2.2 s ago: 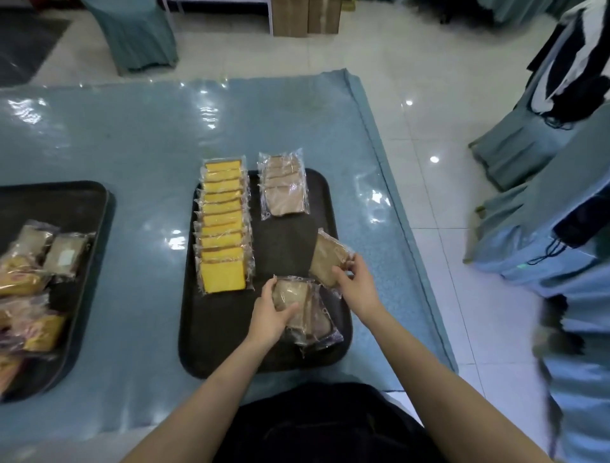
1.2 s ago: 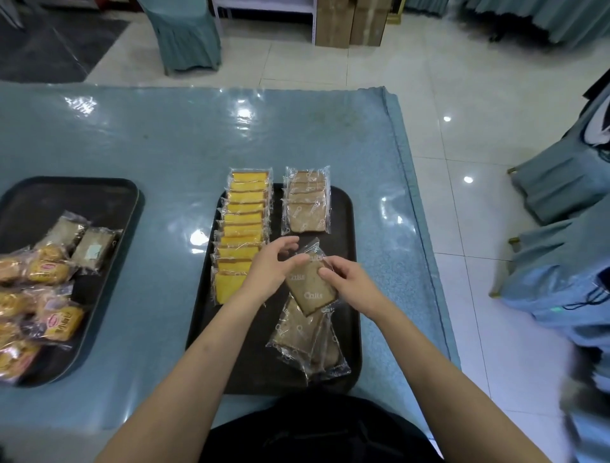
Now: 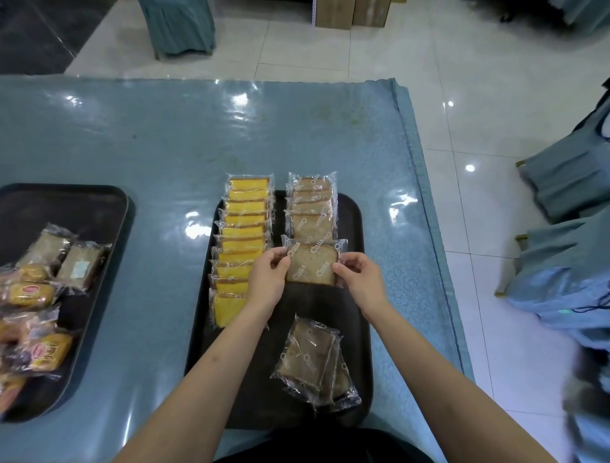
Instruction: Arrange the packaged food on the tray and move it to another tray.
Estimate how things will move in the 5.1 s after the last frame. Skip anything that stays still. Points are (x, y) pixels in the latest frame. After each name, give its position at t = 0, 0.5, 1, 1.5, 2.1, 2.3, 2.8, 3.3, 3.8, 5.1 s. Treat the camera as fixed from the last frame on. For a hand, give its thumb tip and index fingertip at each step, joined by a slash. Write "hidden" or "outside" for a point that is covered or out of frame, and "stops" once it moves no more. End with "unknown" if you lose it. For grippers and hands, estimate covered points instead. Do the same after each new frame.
brown bread slice in clear wrapper: (313, 263) (314, 243) (311, 239) stops
brown bread slice in clear wrapper: (307, 353) (307, 353) (307, 353) (307, 353) (307, 353) (307, 353) (307, 353) (308, 348) (318, 345) (320, 286)
left hand: (286, 257)/(285, 247) (291, 247)/(286, 232) (292, 246)/(286, 228) (297, 249)/(286, 228) (292, 263)/(293, 249) (291, 280)/(293, 268) (287, 328)/(287, 318) (293, 353)/(285, 348) (298, 351)/(293, 341) (290, 284)/(289, 279)
right hand: (336, 264)/(339, 259) (335, 241)/(338, 237) (331, 237)/(335, 232) (331, 239)/(339, 234) (342, 260)/(344, 255) (340, 275)/(341, 269) (330, 310)/(330, 304) (324, 326)/(322, 326) (334, 326)/(332, 325) (348, 284)/(344, 281)

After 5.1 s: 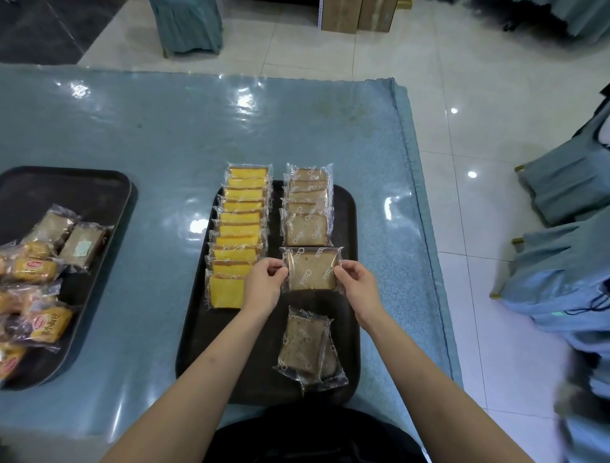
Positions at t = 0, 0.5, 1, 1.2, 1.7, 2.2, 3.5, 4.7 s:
brown bread slice in clear wrapper: (312, 269) (310, 248) (308, 242) (308, 242) (308, 242) (308, 241) (306, 236) (306, 236)
brown bread slice in clear wrapper: (304, 345) (304, 345) (304, 345) (304, 345) (304, 345) (304, 345) (301, 339) (311, 303)
left hand: (283, 267)/(283, 262) (282, 248)/(283, 241) (285, 249)/(281, 233) (287, 249)/(280, 232) (288, 254)/(282, 235) (291, 254)/(286, 235) (284, 352)/(277, 346) (287, 301)/(282, 293)
right hand: (339, 268)/(335, 265) (333, 252)/(331, 240) (327, 249)/(328, 234) (327, 249)/(329, 237) (329, 254)/(331, 242) (330, 258)/(331, 245) (315, 319)/(315, 310) (340, 298)/(334, 297)

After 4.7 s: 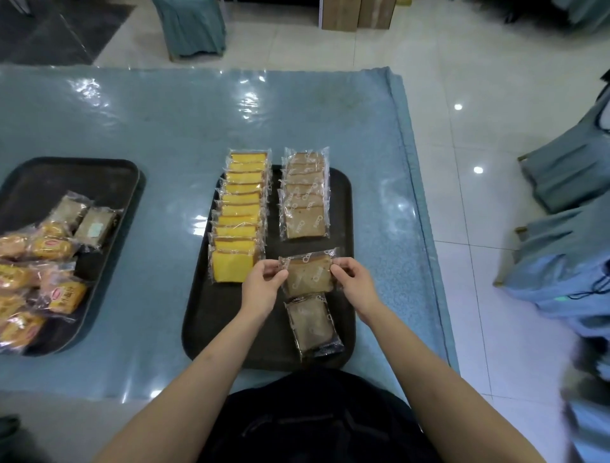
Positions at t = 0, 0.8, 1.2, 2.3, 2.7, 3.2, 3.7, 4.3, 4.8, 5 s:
brown bread slice in clear wrapper: (308, 274) (307, 245) (306, 234) stops
brown bread slice in clear wrapper: (312, 324) (312, 324) (312, 324) (312, 324) (312, 324) (312, 324) (313, 321) (315, 309) (308, 282) (311, 280)
left hand: (284, 270)/(279, 263) (283, 249)/(284, 234) (287, 244)/(283, 225) (293, 246)/(283, 226) (285, 259)/(282, 245) (285, 305)/(281, 298) (290, 307)/(288, 297) (299, 294)/(303, 288) (282, 274)/(284, 266) (286, 273)/(285, 266)
right hand: (334, 268)/(330, 267) (331, 247)/(329, 242) (328, 241)/(325, 229) (325, 241)/(331, 228) (329, 252)/(326, 245) (333, 296)/(332, 291) (326, 316)/(326, 305) (324, 298)/(323, 284) (333, 286)/(331, 283) (333, 280)/(332, 278)

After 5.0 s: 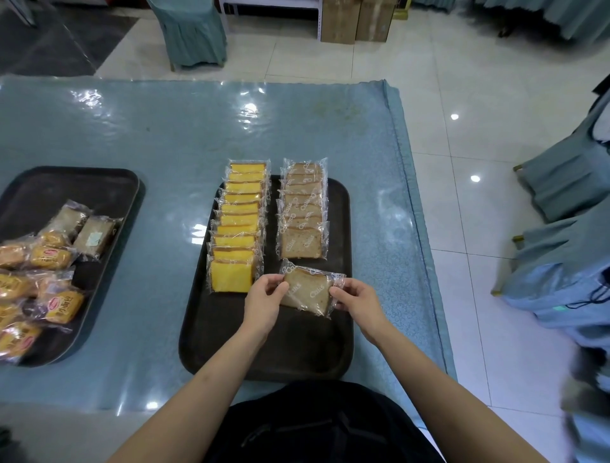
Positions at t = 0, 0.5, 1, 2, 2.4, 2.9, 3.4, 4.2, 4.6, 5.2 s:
brown bread slice in clear wrapper: (309, 290) (306, 275) (302, 257) stops
left hand: (284, 284)/(283, 277) (278, 274)/(279, 264) (277, 254)/(273, 246) (279, 251)/(280, 242) (262, 251)/(270, 247) (191, 288)/(205, 283) (59, 317)/(72, 310) outside outside (33, 213)/(44, 207)
right hand: (331, 291)/(330, 288) (329, 274)/(329, 267) (322, 257)/(323, 246) (324, 268)/(325, 256) (316, 279)/(316, 267) (256, 308)/(253, 299) (143, 329)/(140, 321) (7, 247)/outside (33, 234)/(39, 226) (84, 235)/(97, 225)

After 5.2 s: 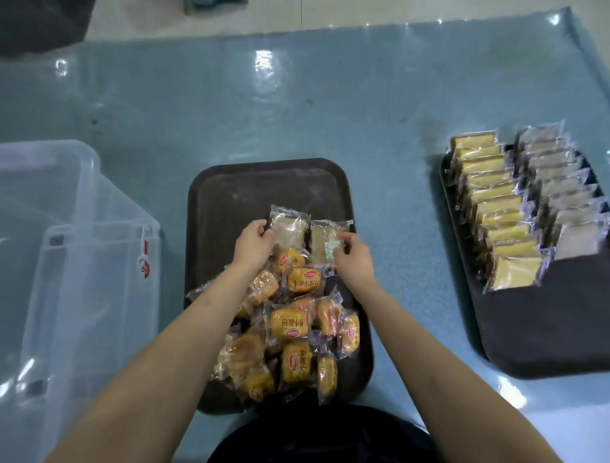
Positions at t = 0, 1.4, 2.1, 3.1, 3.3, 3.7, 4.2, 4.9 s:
wrapped brown bread slice with white sachet: (329, 243) (352, 230) (374, 325) outside outside outside (598, 326) (597, 313)
brown bread slice in clear wrapper: (288, 230) (289, 213) (349, 309) (581, 416) (609, 410) (589, 350) (551, 328) (551, 331)
left hand: (269, 230)/(263, 220) (282, 213)/(281, 208) (367, 328)/(355, 308) outside/(586, 406) outside (607, 348)/(593, 338) (549, 320)/(539, 316) (548, 328)/(519, 313)
right hand: (338, 249)/(339, 234) (358, 234)/(367, 221) (383, 329)/(390, 316) outside outside outside outside outside

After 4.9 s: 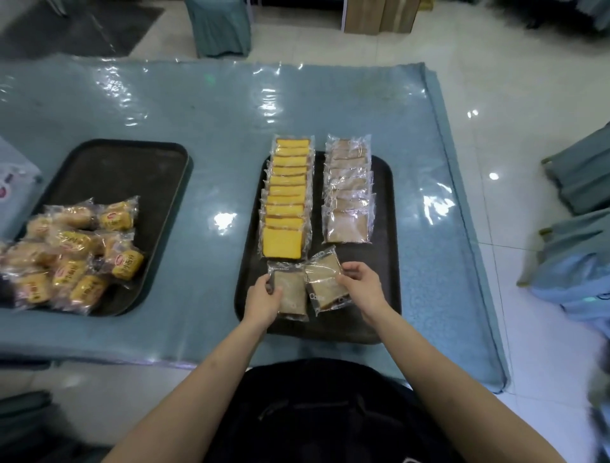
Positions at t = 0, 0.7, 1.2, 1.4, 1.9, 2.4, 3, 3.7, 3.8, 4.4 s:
wrapped brown bread slice with white sachet: (327, 280) (340, 277) (344, 254) (348, 254) (350, 241) stops
left hand: (280, 285)/(271, 274) (328, 251)/(322, 246) (324, 241)/(328, 239) (326, 242)/(328, 236) (329, 239)/(324, 226) (331, 240)/(323, 222) (336, 250)/(328, 230) (321, 249)/(320, 235) (313, 252)/(314, 241) (270, 294)/(268, 286)
right hand: (338, 277)/(342, 268) (352, 267)/(356, 255) (365, 256)/(369, 249) (370, 260)/(369, 257) (374, 243)/(374, 237) (373, 240)/(373, 227) (374, 246)/(376, 233) (375, 248)/(372, 237) (369, 249)/(364, 240) (317, 284)/(311, 275)

